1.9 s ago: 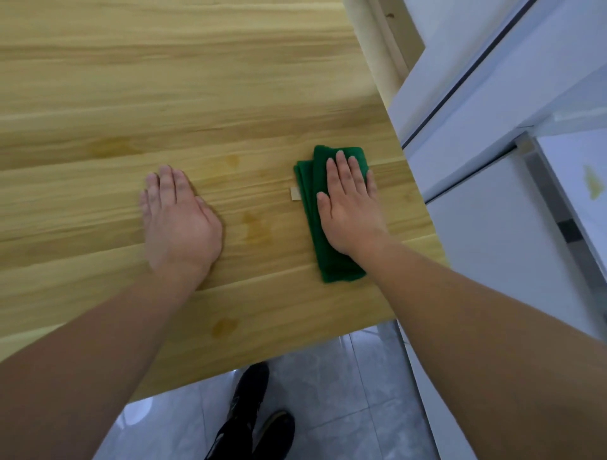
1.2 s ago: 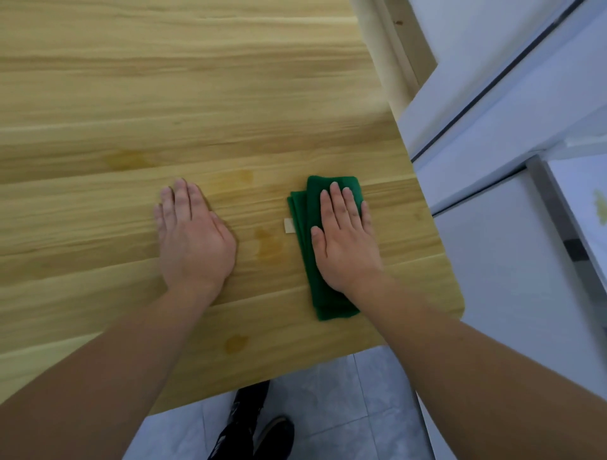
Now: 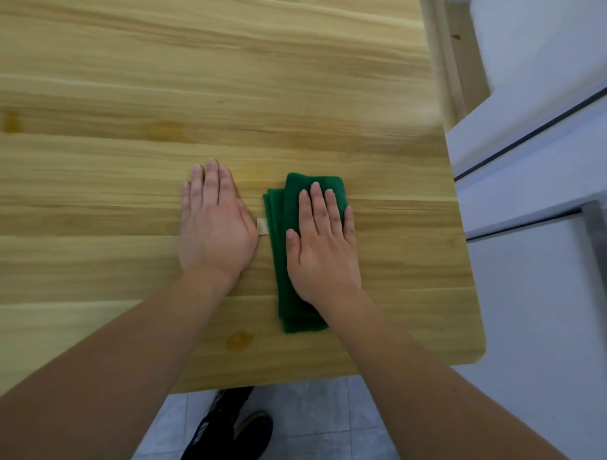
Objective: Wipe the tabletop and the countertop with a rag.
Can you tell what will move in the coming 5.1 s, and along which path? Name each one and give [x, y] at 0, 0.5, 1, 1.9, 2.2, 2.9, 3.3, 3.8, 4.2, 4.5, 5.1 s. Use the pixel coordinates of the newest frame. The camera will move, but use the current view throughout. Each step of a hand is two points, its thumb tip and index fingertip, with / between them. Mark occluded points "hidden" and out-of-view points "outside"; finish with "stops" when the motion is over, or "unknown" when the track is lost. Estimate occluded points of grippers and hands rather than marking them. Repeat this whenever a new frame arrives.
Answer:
folded green rag: [308, 251] [306, 176] [294, 242] [305, 237] [304, 238] [275, 221] [233, 147] [203, 185] [199, 230] [206, 167] [229, 273]
left hand: [237, 197]/[217, 164] [237, 196]/[218, 162] [236, 197]/[218, 164] [235, 196]/[216, 163] [197, 185]/[187, 149] [119, 184]/[102, 149] stops
right hand: [296, 228]/[311, 191] [293, 153]/[306, 123] [280, 223]/[289, 186] [291, 213]/[311, 179] [292, 211]/[311, 178] [261, 195]/[286, 163] [213, 122]/[229, 90] [181, 163]/[192, 126] [180, 206]/[195, 167] [185, 144]/[200, 110] [214, 255]/[231, 214]

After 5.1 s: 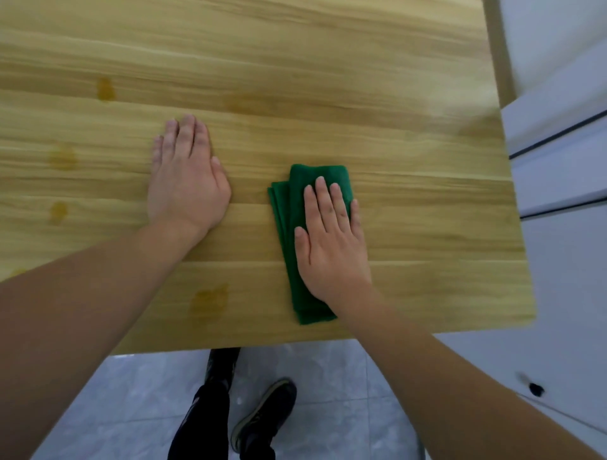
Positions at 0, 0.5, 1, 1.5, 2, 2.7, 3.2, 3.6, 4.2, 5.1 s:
folded green rag: [316, 242] [326, 220] [322, 188] [293, 267] [267, 135] [258, 244] [255, 241] [221, 161] [211, 106] [188, 283]
left hand: [213, 155]/[195, 119] [212, 153]/[194, 117] [211, 154]/[194, 119] [211, 152]/[194, 117] [209, 152]/[192, 115] [207, 155]/[192, 120] [70, 145]/[64, 101] outside [4, 137]/outside [0, 141]/outside
right hand: [304, 224]/[316, 187] [313, 197]/[329, 162] [309, 167]/[328, 136] [278, 245]/[295, 208] [251, 112]/[266, 80] [239, 226]/[259, 191] [238, 220]/[260, 183] [203, 138]/[225, 104] [191, 83]/[210, 49] [172, 266]/[200, 226]

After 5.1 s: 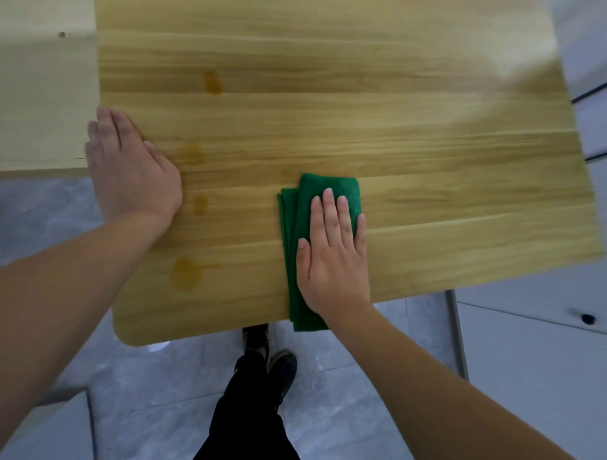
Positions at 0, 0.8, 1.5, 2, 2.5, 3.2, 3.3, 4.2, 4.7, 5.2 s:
folded green rag: [322, 251] [281, 124] [237, 128] [217, 105] [214, 104] [185, 125] [186, 137] [195, 181] [188, 166] [191, 173]
left hand: [144, 140]/[108, 110] [143, 139]/[107, 106] [142, 139]/[111, 107] [139, 140]/[110, 106] [125, 149]/[95, 116] [107, 177]/[96, 161] [99, 169]/[99, 158] [173, 140]/[149, 96] [170, 127]/[148, 83] [216, 185]/[229, 150]
right hand: [308, 238]/[323, 200] [262, 101]/[277, 66] [215, 128]/[200, 90] [194, 97]/[187, 59] [199, 78]/[214, 46] [158, 110]/[153, 75] [159, 125]/[152, 90] [210, 128]/[222, 89] [208, 121]/[225, 82] [304, 182]/[320, 149]

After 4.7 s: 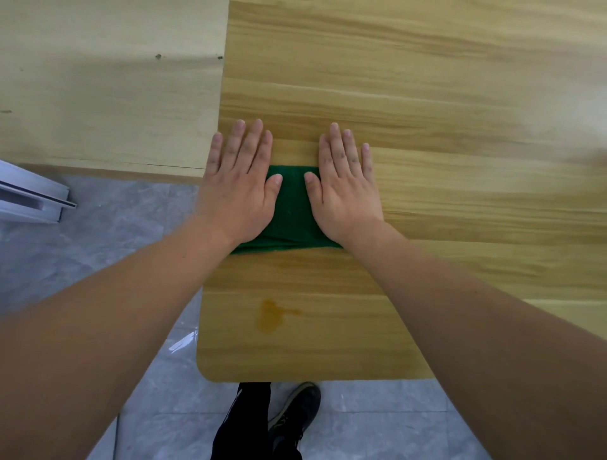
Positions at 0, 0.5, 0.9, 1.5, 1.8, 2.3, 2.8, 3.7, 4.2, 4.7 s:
folded green rag: [283, 208] [292, 219] [297, 217] [291, 250] [284, 334] [280, 238] [283, 316] [291, 235] [362, 294] [400, 360]
left hand: [277, 172]/[263, 129] [315, 235]/[328, 200] [324, 236]/[355, 210] [322, 260]/[338, 221] [317, 347]/[331, 304] [316, 239]/[323, 197] [308, 323]/[330, 280] [326, 230]/[323, 187] [389, 310]/[410, 265] [429, 397]/[455, 364]
right hand: [311, 170]/[330, 133] [395, 239]/[411, 206] [396, 236]/[413, 203] [396, 236]/[413, 202] [397, 237]/[412, 204] [396, 237]/[412, 203] [398, 235]/[412, 202] [468, 262]/[482, 232] [498, 285]/[520, 258] [502, 288]/[514, 258]

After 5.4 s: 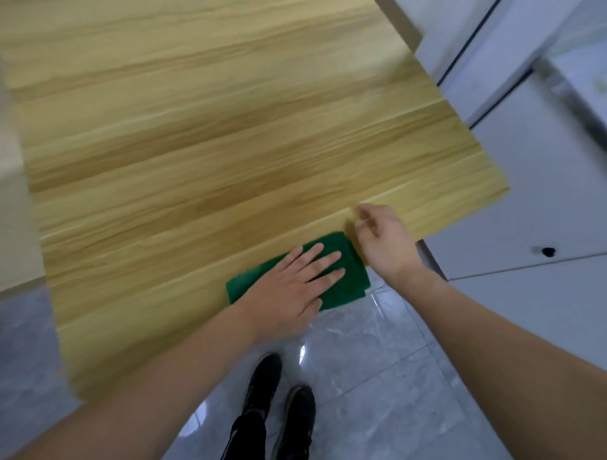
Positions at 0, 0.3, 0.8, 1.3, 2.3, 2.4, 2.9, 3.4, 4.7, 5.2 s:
folded green rag: [299, 282] [303, 287] [474, 245] outside outside outside outside outside outside outside
left hand: [319, 296]/[337, 266] [301, 270]/[291, 258] [466, 219]/[456, 224] outside outside outside outside outside outside outside
right hand: [358, 222]/[358, 206] [348, 267]/[350, 264] [562, 237]/[555, 234] outside outside outside outside outside outside outside

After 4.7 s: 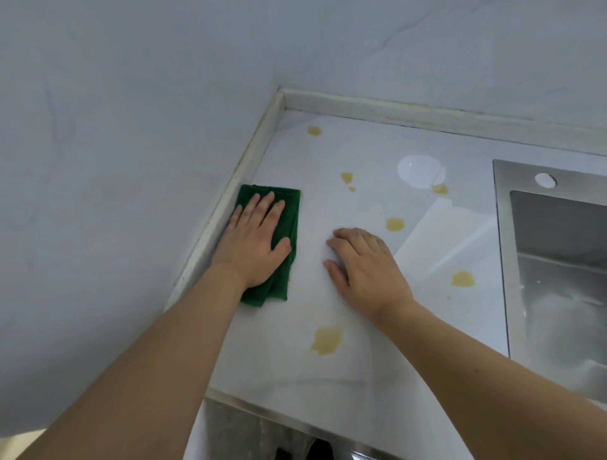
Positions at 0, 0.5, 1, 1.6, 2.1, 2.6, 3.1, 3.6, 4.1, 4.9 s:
folded green rag: [263, 244] [267, 227] [268, 229] [272, 231] [280, 199] [297, 147] [297, 169] [323, 149] [321, 180] [327, 145]
left hand: [286, 236]/[279, 197] [291, 222]/[288, 187] [291, 222]/[287, 185] [295, 222]/[289, 186] [297, 190]/[296, 157] [313, 138]/[312, 110] [316, 162]/[317, 135] [342, 139]/[339, 114] [339, 172]/[339, 147] [347, 138]/[343, 114]
right hand: [332, 260]/[335, 245] [333, 260]/[335, 244] [332, 260]/[336, 246] [335, 254]/[336, 246] [378, 151]/[384, 143] [377, 151]/[385, 133] [377, 153]/[385, 136] [388, 152]/[400, 135] stops

